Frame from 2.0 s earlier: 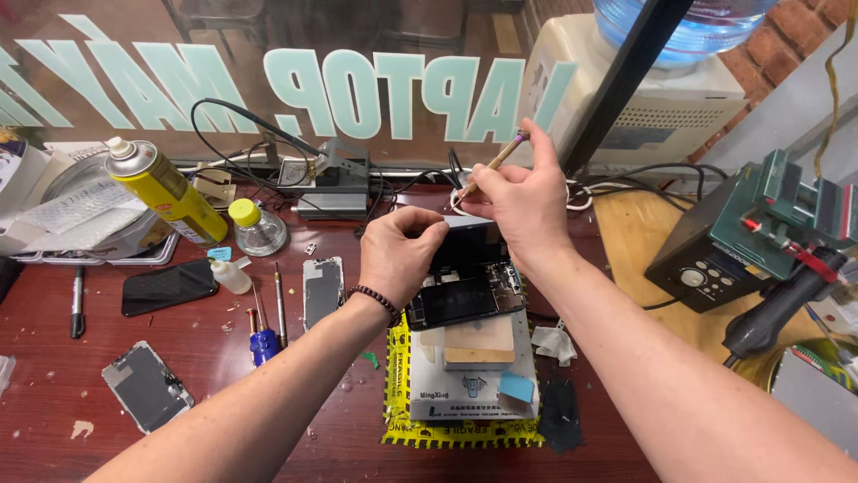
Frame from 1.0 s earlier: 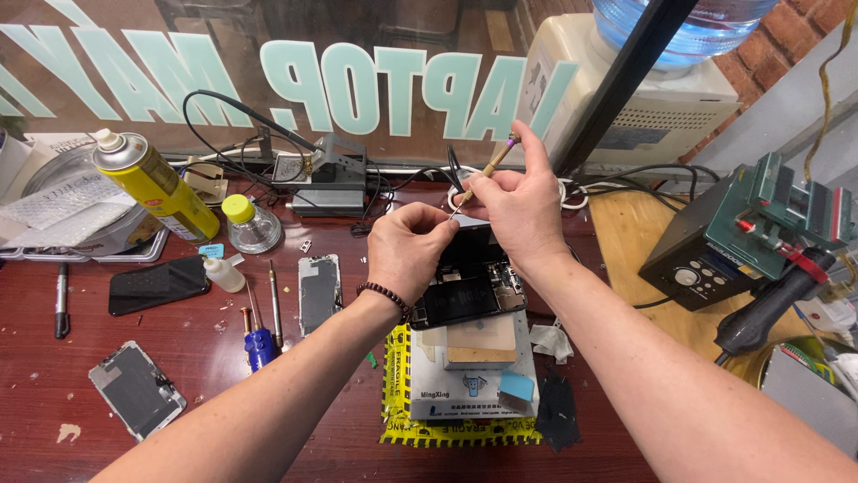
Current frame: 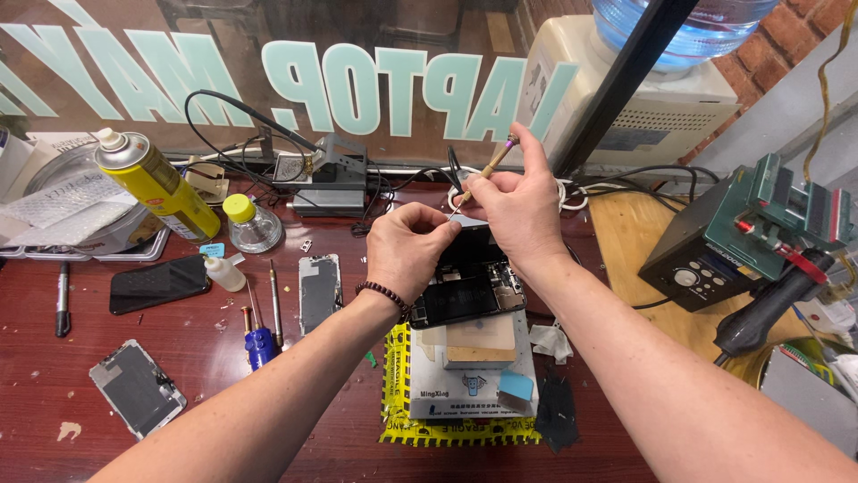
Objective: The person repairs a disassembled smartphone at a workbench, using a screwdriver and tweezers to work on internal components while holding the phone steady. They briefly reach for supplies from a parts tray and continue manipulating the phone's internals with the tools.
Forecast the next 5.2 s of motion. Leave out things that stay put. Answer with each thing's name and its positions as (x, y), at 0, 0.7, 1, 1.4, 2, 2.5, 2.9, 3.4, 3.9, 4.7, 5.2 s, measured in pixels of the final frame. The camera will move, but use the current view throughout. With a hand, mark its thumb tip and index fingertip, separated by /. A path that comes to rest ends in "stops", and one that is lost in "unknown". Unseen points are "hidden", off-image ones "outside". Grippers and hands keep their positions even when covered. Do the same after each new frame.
gold screwdriver with purple cap: (489, 168) (496, 164) (498, 166) (508, 159) (500, 217) (505, 222) (518, 222) (520, 222) (526, 216) (522, 146) (526, 144)
opened smartphone with raised screen: (465, 283) (465, 283) (465, 283) (465, 283) (463, 269) (467, 269) (473, 268) (476, 266) (482, 260) (496, 255) (496, 255)
left hand: (454, 225)/(446, 226) (453, 222)/(451, 225) (453, 224)/(451, 227) (462, 225)/(453, 222) (445, 252)/(436, 200) (457, 258)/(445, 199) (469, 256)/(457, 194) (470, 256)/(460, 194) (473, 252)/(463, 188) (473, 204)/(467, 196) (474, 197)/(468, 198)
right hand: (472, 177)/(509, 127) (478, 175)/(516, 123) (479, 177)/(518, 124) (489, 169)/(530, 114) (487, 227)/(510, 172) (493, 234)/(508, 182) (507, 234)/(522, 179) (510, 235)/(523, 181) (514, 226)/(532, 172) (509, 147)/(540, 96) (510, 145)/(540, 96)

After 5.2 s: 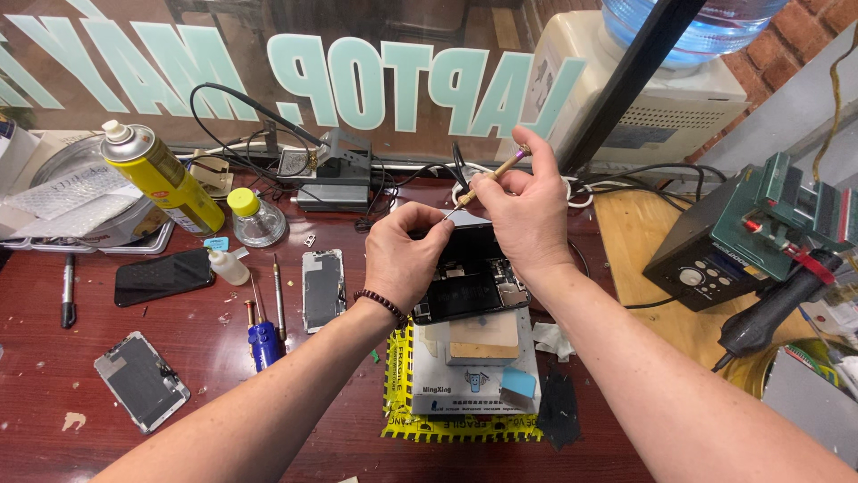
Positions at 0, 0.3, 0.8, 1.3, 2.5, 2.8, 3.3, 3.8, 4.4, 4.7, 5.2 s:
gold screwdriver with purple cap: (495, 176) (493, 176) (491, 177) (492, 175) (494, 172) (495, 173) (495, 174) (522, 192) (512, 229) (510, 233) (509, 239)
left hand: (447, 224)/(442, 223) (447, 223)/(440, 223) (446, 225)/(440, 224) (448, 221)/(442, 221) (443, 221)/(439, 216) (443, 221)/(440, 221) (444, 221)/(441, 223) (447, 247)/(434, 211) (460, 266)/(442, 209) stops
right hand: (478, 178)/(508, 131) (477, 177)/(508, 132) (477, 179)/(506, 134) (477, 176)/(509, 129) (480, 173)/(510, 127) (480, 174)/(510, 127) (479, 176)/(511, 128) (511, 196)/(543, 142) (500, 241)/(518, 187) (497, 244)/(513, 191) (495, 251)/(509, 199)

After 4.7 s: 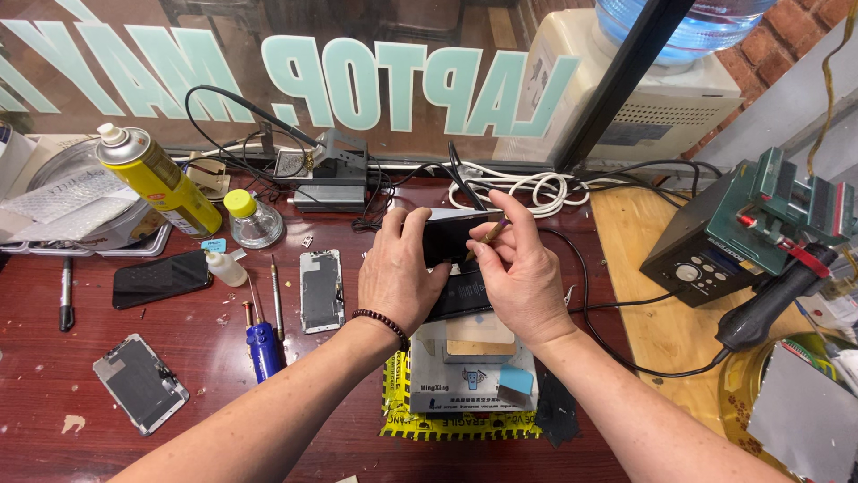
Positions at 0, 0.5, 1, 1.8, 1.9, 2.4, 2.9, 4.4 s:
gold screwdriver with purple cap: (491, 235) (490, 241) (476, 242) hidden hidden hidden hidden (585, 286)
opened smartphone with raised screen: (461, 271) (460, 276) (459, 276) (464, 271) (462, 270) (458, 270) (458, 270) (523, 268)
left hand: (445, 268)/(426, 212) (445, 272)/(427, 217) (446, 273)/(428, 214) (449, 268)/(433, 209) (449, 266)/(432, 208) (444, 267)/(427, 207) (446, 266)/(429, 208) (498, 271)/(480, 217)
right hand: (478, 246)/(493, 194) (476, 253)/(488, 201) (468, 251)/(464, 202) (471, 247)/(467, 209) (472, 247)/(464, 204) (467, 247)/(460, 207) (462, 242)/(462, 209) (594, 289)/(601, 289)

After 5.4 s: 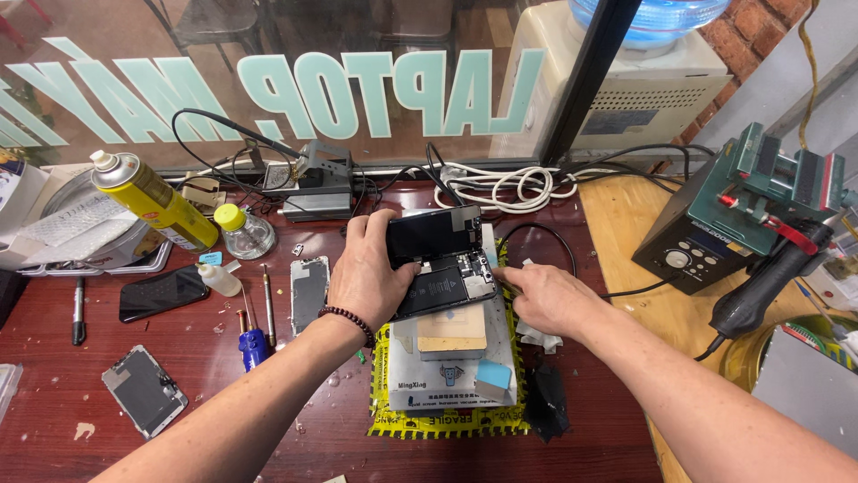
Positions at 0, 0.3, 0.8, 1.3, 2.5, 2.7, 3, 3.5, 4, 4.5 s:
gold screwdriver with purple cap: hidden hidden (597, 280) (601, 321) (578, 370) stops
opened smartphone with raised screen: (441, 264) (442, 265) (439, 268) (440, 273) (353, 270) (325, 261) (291, 242) (297, 222) (322, 236) (325, 249)
clear bottle with yellow cap: (244, 232) (244, 232) (244, 232) (244, 232) (244, 232) (244, 232) (203, 222) (209, 212) (249, 177) (385, 181)
left hand: (414, 270)/(391, 215) (416, 270)/(393, 216) (413, 273)/(393, 220) (415, 278)/(393, 224) (304, 219)/(290, 206) (203, 218)/(207, 221) (171, 197)/(126, 187) (205, 187)/(159, 193) (239, 171)/(208, 162) (320, 203)/(331, 164)
right hand: (522, 294)/(494, 267) (528, 302)/(494, 268) (599, 276)/(584, 277) (599, 318)/(600, 321) (380, 225)/(372, 214) (356, 218)/(350, 209) (321, 202)/(316, 194) (328, 186)/(321, 177) (353, 198)/(344, 189) (354, 210)/(347, 202)

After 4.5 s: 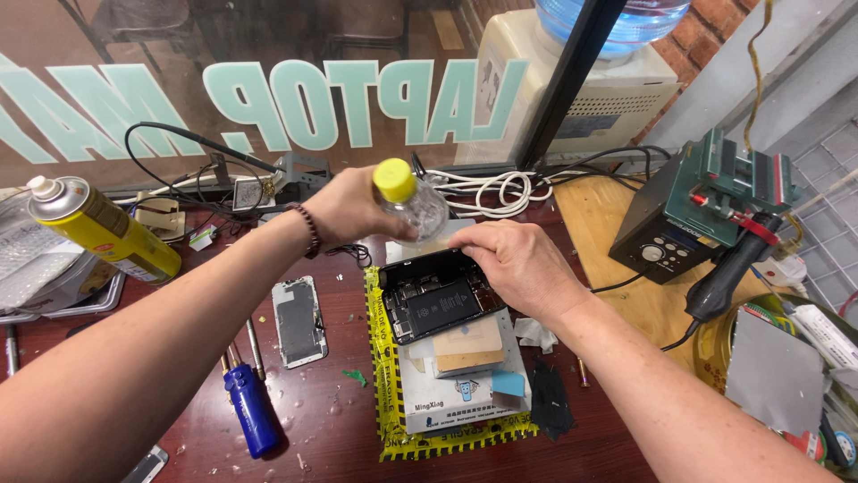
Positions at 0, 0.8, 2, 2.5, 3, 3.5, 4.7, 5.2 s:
opened smartphone with raised screen: (437, 293) (444, 288) (449, 294) (458, 298) (474, 303) (492, 307) (505, 311) (505, 311)
clear bottle with yellow cap: (409, 201) (440, 218) (451, 227) (489, 247) stops
left hand: (413, 241)/(411, 197) (427, 238)/(453, 206) (432, 243)/(454, 193) (404, 258)/(426, 277) (439, 268)/(456, 284) (480, 280)/(492, 297) (268, 409)/(252, 415) (215, 390)/(208, 378)
right hand: (467, 250)/(455, 241) (479, 237)/(467, 231) (490, 250)/(490, 237) (501, 262)/(500, 241) (549, 268)/(542, 245) (584, 280)/(575, 244) (459, 466)/(455, 462) (313, 437)/(318, 437)

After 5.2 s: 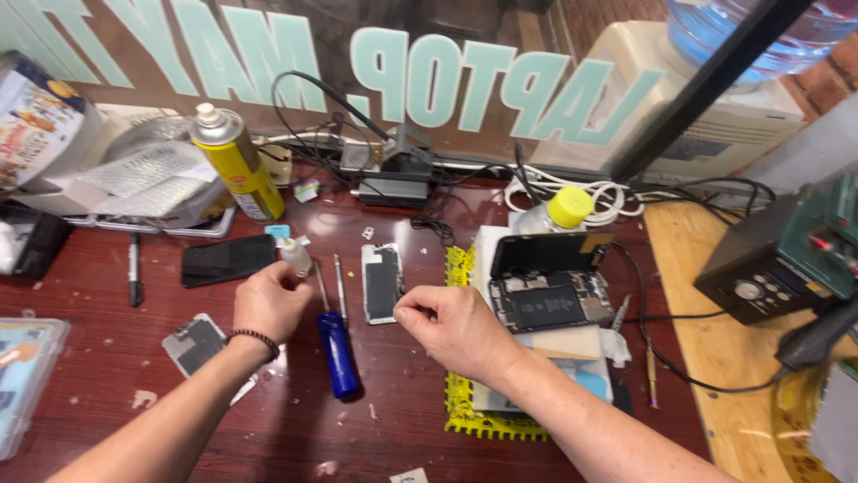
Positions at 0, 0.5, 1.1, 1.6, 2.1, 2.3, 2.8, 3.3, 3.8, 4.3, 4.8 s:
small copper-colored screwdriver: (320, 280) (287, 245) (300, 345) stops
brass precision screwdriver: hidden hidden hidden hidden outside outside outside outside outside outside (129, 375)
left hand: (308, 281)/(301, 273) (302, 260)/(303, 258) (279, 317)/(277, 315) (294, 310)/(295, 314) (98, 339)/(99, 341) outside/(2, 346) outside outside outside outside (103, 375)/(135, 373)
right hand: (401, 314)/(400, 320) (342, 303)/(345, 305) (334, 317)/(336, 318) (299, 314)/(292, 306) (80, 349)/(83, 343) outside outside outside outside outside (37, 406)/(64, 382)

